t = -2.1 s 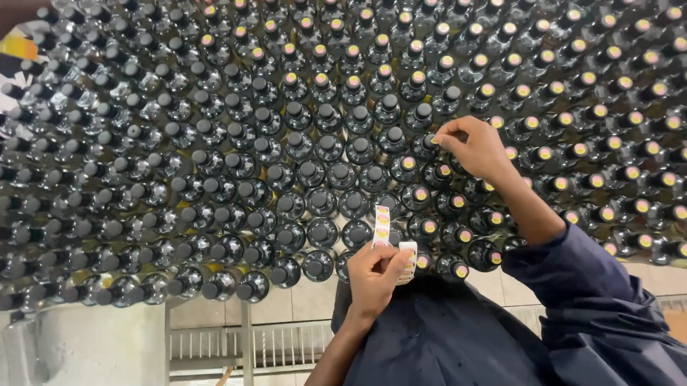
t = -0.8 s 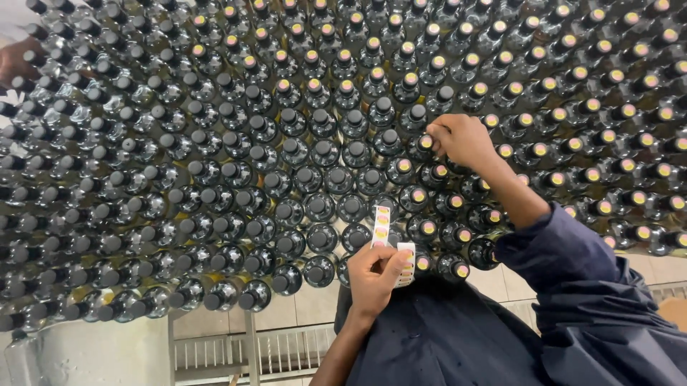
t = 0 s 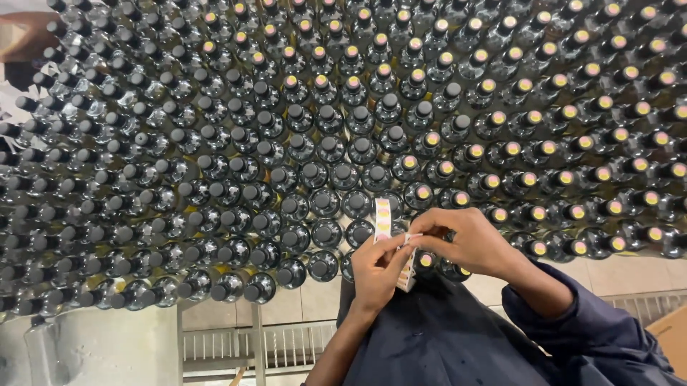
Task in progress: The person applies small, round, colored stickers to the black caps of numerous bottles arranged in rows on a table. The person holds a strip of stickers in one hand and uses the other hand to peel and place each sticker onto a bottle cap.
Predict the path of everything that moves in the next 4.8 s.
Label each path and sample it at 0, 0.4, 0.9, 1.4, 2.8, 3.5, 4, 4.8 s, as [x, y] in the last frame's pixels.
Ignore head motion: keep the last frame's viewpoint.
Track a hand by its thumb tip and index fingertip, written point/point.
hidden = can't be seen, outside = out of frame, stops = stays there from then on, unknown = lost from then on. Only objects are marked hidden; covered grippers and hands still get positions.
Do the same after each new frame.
left hand: [408, 246]/[405, 238] [412, 246]/[407, 247] [411, 248]/[407, 259] [410, 248]/[405, 260] [421, 249]/[408, 247] [421, 245]/[417, 250] [411, 254]/[403, 262] [400, 252]/[397, 263]
right hand: [413, 241]/[408, 232] [413, 237]/[410, 232] [470, 114]/[469, 124] [464, 116]/[467, 127] [425, 242]/[415, 232] [426, 235]/[423, 234] [400, 127]/[400, 127] [397, 137]/[394, 114]

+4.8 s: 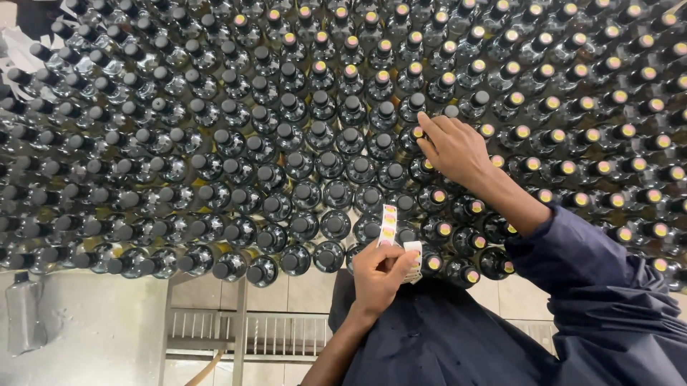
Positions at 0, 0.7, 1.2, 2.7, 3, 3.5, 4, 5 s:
white strip of round stickers: [397, 244] [393, 238] [397, 235] [393, 236] [396, 233] [397, 233] [394, 227] [390, 240]
left hand: [414, 253]/[410, 264] [408, 244]/[401, 261] [413, 244]/[406, 249] [408, 243]/[404, 258] [411, 241]/[406, 254] [412, 241]/[408, 253] [408, 233]/[407, 248] [409, 246]/[402, 253]
right hand: [421, 138]/[420, 114] [423, 129]/[421, 122] [414, 238]/[407, 232] [452, 108]/[454, 119] [451, 110]/[453, 112] [444, 110]/[446, 106] [439, 143]/[437, 143] [411, 234]/[405, 230]

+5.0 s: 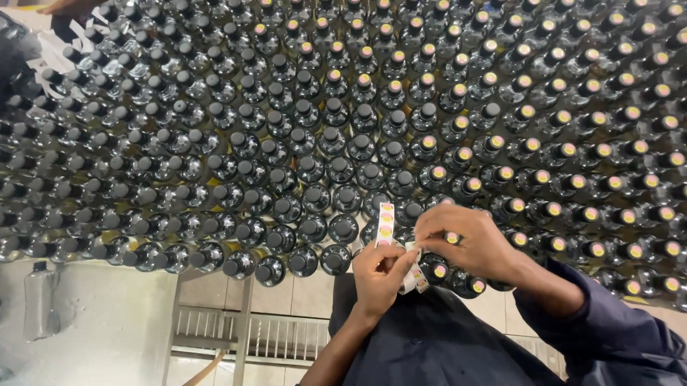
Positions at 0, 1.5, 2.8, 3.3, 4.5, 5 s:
white strip of round stickers: [397, 246] [388, 254] [392, 251] [367, 262] [373, 258] [366, 257]
left hand: [416, 253]/[409, 259] [402, 264]/[398, 272] [410, 261]/[402, 266] [383, 273]/[376, 286] [386, 270]/[378, 285] [383, 261]/[376, 274]
right hand: [418, 241]/[412, 237] [403, 170]/[403, 173] [410, 240]/[409, 238] [381, 199]/[384, 201] [375, 196]/[385, 199] [383, 269]/[374, 253]

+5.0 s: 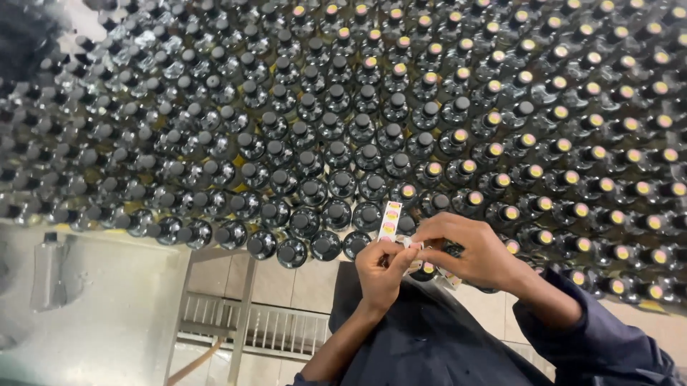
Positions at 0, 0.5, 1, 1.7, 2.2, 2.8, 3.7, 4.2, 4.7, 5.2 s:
white strip of round stickers: [399, 241] [405, 238] [403, 239] [393, 241] [395, 242] [390, 239] [412, 237] [403, 231] [405, 227] [398, 224]
round yellow-pink sticker: hidden hidden hidden hidden hidden hidden [431, 153] [425, 138] stops
left hand: [416, 246]/[407, 259] [415, 247]/[417, 239] [416, 251]/[411, 254] [405, 252]/[403, 259] [407, 253]/[405, 262] [402, 241]/[403, 250] [429, 247]/[418, 258] [416, 239]/[408, 257] [418, 235]/[410, 252] [414, 229]/[405, 245]
right hand: [417, 253]/[409, 237] [425, 248]/[420, 238] [429, 186]/[429, 186] [403, 158]/[404, 159] [400, 153]/[399, 157] [406, 247]/[399, 236] [436, 150]/[437, 147] [426, 135]/[428, 138] [423, 137]/[426, 134] [424, 175]/[419, 166]

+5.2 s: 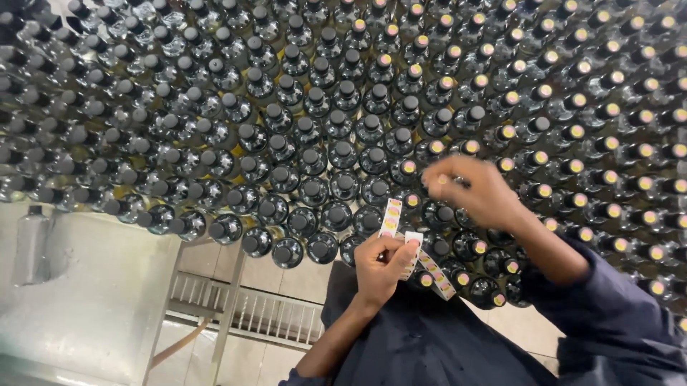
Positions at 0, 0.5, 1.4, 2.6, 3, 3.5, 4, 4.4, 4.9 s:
white strip of round stickers: [400, 236] [396, 238] [408, 241] [402, 238] [408, 240] [424, 243] [427, 248] [434, 251] [430, 246]
round yellow-pink sticker: hidden hidden hidden hidden hidden hidden hidden [553, 126] [540, 121]
left hand: [417, 243]/[406, 258] [417, 253]/[404, 229] [423, 251]/[415, 259] [415, 249]/[410, 261] [422, 248]/[416, 259] [439, 260]/[425, 260] [440, 259]/[433, 261] [449, 264]/[435, 276] [446, 258]/[434, 268]
right hand: [432, 187]/[427, 177] [423, 240]/[416, 230] [445, 210]/[446, 210] [482, 103]/[480, 95] [485, 109]/[481, 106] [445, 254]/[435, 248] [451, 250]/[445, 244] [558, 123]/[554, 131] [542, 117]/[538, 125]

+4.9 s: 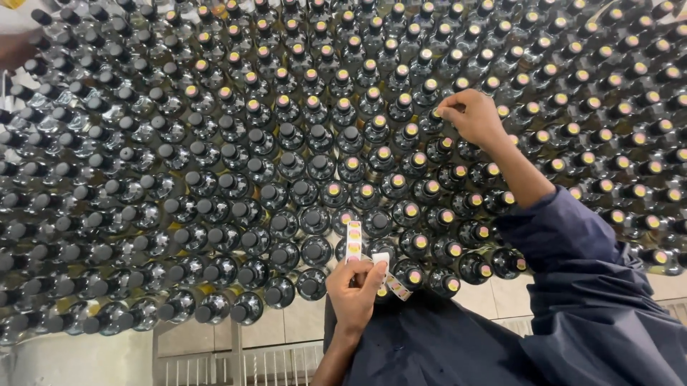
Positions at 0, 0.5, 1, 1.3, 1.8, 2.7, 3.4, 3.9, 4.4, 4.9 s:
white strip of round stickers: [366, 258] [364, 253] [364, 254] [360, 255] [348, 279] [377, 316] [377, 301] [350, 296] [327, 292] [262, 331]
left hand: [382, 265]/[376, 278] [379, 261]/[374, 278] [379, 260]/[375, 280] [374, 264]/[365, 285] [361, 295]/[361, 280] [395, 326]/[391, 323] [395, 314]/[392, 311] [365, 310]/[362, 315] [347, 315]/[343, 324] [283, 354]/[279, 351]
right hand: [438, 108]/[439, 115] [427, 112]/[439, 88] [458, 106]/[459, 116] [393, 273]/[380, 246] [371, 297]/[364, 287] [404, 329]/[395, 315] [594, 124]/[587, 91] [593, 130]/[593, 95] [454, 240]/[458, 236] [278, 352]/[274, 348]

